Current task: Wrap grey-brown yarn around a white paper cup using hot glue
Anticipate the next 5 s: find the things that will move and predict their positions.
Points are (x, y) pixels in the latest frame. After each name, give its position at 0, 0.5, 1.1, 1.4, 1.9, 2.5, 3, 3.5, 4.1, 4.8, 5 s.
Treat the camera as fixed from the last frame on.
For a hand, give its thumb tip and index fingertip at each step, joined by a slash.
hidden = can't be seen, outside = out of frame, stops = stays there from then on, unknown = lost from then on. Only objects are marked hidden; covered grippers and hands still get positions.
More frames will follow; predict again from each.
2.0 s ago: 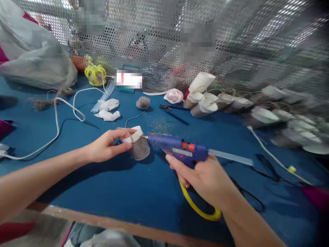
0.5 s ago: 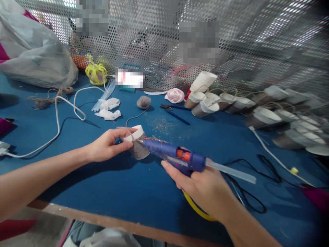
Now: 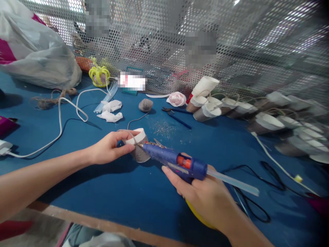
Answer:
yarn-wrapped white paper cup: (139, 146) (140, 147) (141, 147) (140, 147) (141, 147) (141, 148) (140, 150) (141, 152) (144, 160) (143, 164) (144, 166)
blue hot glue gun: (177, 163) (184, 152) (183, 154) (180, 158) (183, 149) (184, 127) hidden hidden (181, 133) stops
left hand: (135, 147)/(132, 149) (135, 148)/(132, 149) (135, 147)/(130, 150) (135, 147)/(132, 149) (135, 147)/(131, 150) (134, 149)/(130, 150) (135, 154)/(136, 156) (135, 150)/(140, 148) (138, 154)/(148, 148) (138, 157)/(144, 157) (137, 159)/(140, 161)
right hand: (166, 166)/(167, 168) (171, 158)/(184, 181) (171, 160)/(186, 184) (167, 165)/(179, 184) (170, 156)/(184, 176) (181, 132)/(181, 139) (148, 129)/(150, 132) (142, 129)/(141, 138) (165, 138)/(163, 144) (167, 143)/(165, 152) (164, 145)/(163, 154)

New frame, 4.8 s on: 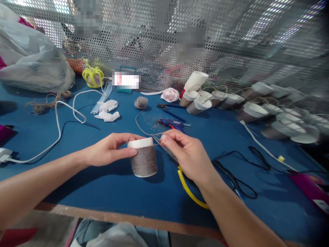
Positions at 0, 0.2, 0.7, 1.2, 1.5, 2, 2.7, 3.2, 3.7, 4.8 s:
yarn-wrapped white paper cup: (143, 157) (144, 159) (144, 161) (145, 163) (146, 161) (148, 161) (144, 157) (144, 156) (149, 161) (145, 147)
blue hot glue gun: (173, 125) (173, 125) (173, 125) (173, 125) (173, 125) (173, 125) (173, 125) (173, 125) (173, 125) (188, 113)
left hand: (137, 151)/(143, 151) (137, 153)/(139, 155) (136, 155)/(137, 157) (136, 157)/(134, 161) (136, 155)/(138, 158) (136, 162)/(141, 162) (146, 159)/(143, 160) (142, 157)/(138, 160) (144, 158)/(146, 159) (139, 148)/(135, 153)
right hand: (163, 137)/(162, 144) (161, 138)/(160, 147) (157, 140)/(157, 149) (156, 139)/(156, 146) (156, 139)/(157, 146) (154, 138)/(152, 145) (147, 147)/(150, 152) (147, 146)/(148, 149) (116, 123)/(117, 125) (184, 128)/(187, 121)

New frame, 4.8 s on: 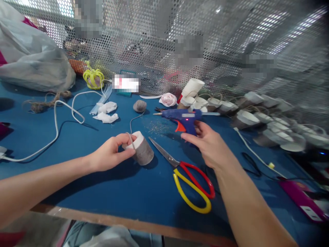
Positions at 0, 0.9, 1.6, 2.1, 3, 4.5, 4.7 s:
blue hot glue gun: (184, 118) (177, 157) (174, 159) (173, 160) (180, 154) hidden hidden
right hand: (179, 132)/(182, 125) (180, 166)/(165, 166) (171, 159)/(166, 166) (171, 161)/(166, 165) (181, 163)/(164, 166) unknown

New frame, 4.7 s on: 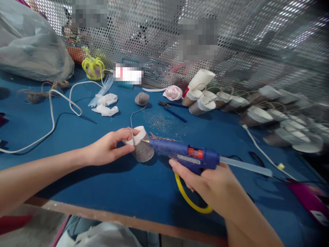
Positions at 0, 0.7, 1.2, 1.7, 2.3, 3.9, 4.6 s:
blue hot glue gun: hidden hidden (183, 159) (185, 153) (187, 146) (186, 155) (193, 124)

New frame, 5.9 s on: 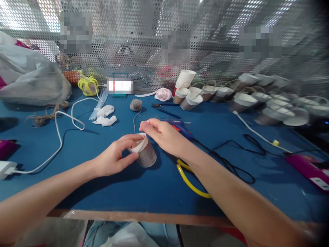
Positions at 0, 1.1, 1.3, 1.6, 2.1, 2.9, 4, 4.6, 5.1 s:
yarn-wrapped white paper cup: (144, 151) (144, 155) (144, 156) (145, 157) (146, 157) (154, 146) (147, 151) (146, 149) (146, 155)
left hand: (138, 154)/(136, 156) (139, 152)/(144, 148) (138, 152)/(142, 151) (137, 153)/(138, 155) (136, 155)/(136, 157) (128, 134)/(131, 132) (149, 150)/(147, 152) (145, 151)/(142, 153) (147, 148)/(143, 153)
right hand: (141, 121)/(141, 132) (153, 131)/(155, 135) (152, 133)/(153, 137) (150, 134)/(152, 139) (151, 133)/(154, 143) (155, 126)/(156, 135) (147, 139)/(149, 142) (149, 137)/(151, 143) (147, 138)/(149, 144)

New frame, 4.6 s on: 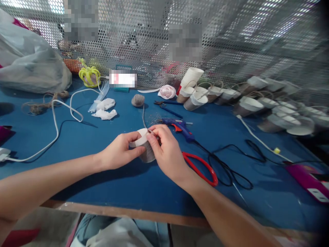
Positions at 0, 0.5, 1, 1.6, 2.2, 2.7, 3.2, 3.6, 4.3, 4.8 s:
yarn-wrapped white paper cup: (145, 146) (144, 152) (152, 149) (151, 145) (143, 143) (141, 141) stops
blue hot glue gun: (178, 126) (178, 126) (178, 126) (178, 126) (185, 110) (181, 141) (175, 147) (175, 146) (170, 150) (175, 145)
left hand: (144, 148)/(141, 150) (147, 145)/(141, 150) (146, 150)/(146, 153) (146, 145)/(142, 150) (138, 142)/(136, 147) (137, 140)/(136, 145) (137, 140)/(136, 145) (137, 141)/(141, 133) (136, 142)/(142, 132) (136, 143)/(141, 130)
right hand: (150, 134)/(151, 140) (147, 135)/(149, 141) (152, 120)/(151, 124) (171, 104)/(170, 110) (182, 124)/(181, 118) (167, 150)/(169, 157) (169, 150)/(164, 153) (169, 150)/(164, 153) (167, 151)/(163, 155) (168, 149)/(165, 152)

